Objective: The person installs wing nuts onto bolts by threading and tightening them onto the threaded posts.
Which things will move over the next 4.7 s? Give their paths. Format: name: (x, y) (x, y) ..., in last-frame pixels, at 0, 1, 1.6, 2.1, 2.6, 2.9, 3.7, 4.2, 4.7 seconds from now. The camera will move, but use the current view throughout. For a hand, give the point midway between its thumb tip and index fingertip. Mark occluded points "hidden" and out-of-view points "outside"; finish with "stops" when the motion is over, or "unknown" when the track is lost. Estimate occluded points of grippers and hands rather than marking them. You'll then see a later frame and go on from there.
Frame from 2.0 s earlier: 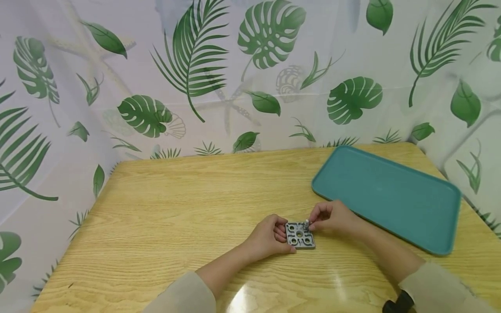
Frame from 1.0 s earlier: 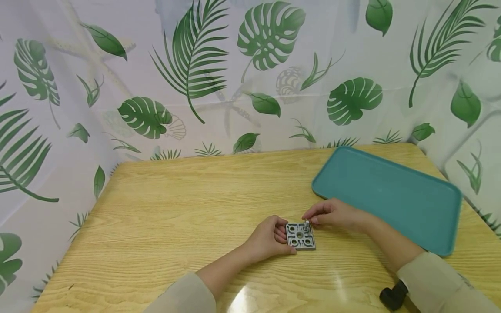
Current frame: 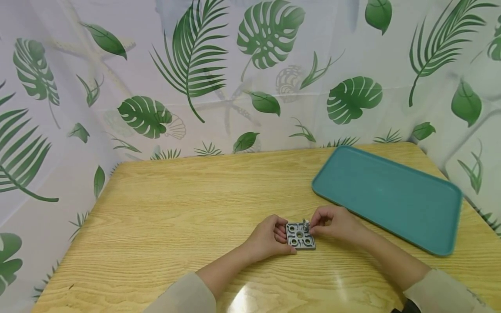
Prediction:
right hand: (313, 224) (307, 215) (310, 217) (312, 223) (316, 213) (309, 210) (313, 218) (313, 223) (315, 207)

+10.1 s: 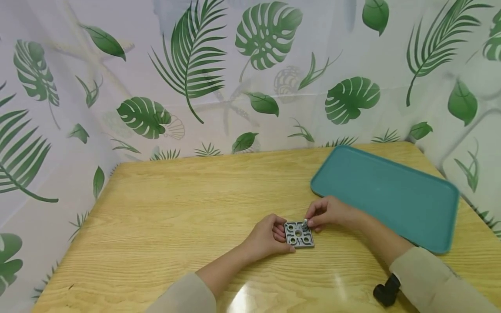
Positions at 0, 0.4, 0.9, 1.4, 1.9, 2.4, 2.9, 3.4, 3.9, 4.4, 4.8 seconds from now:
right hand: (310, 218) (313, 222) (313, 218) (306, 215) (312, 219) (313, 224) (311, 206) (305, 210) (309, 216) (313, 222) (313, 221)

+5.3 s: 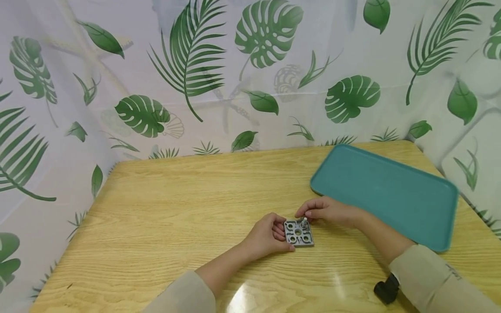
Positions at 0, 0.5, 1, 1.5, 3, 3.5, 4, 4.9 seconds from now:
right hand: (305, 210) (310, 215) (312, 222) (306, 213) (309, 213) (312, 222) (308, 207) (313, 220)

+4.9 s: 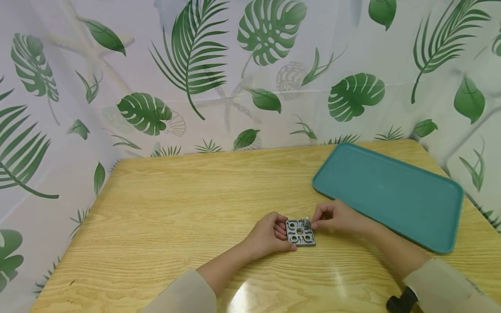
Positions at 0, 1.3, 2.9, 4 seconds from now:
right hand: (315, 220) (314, 218) (313, 224) (307, 213)

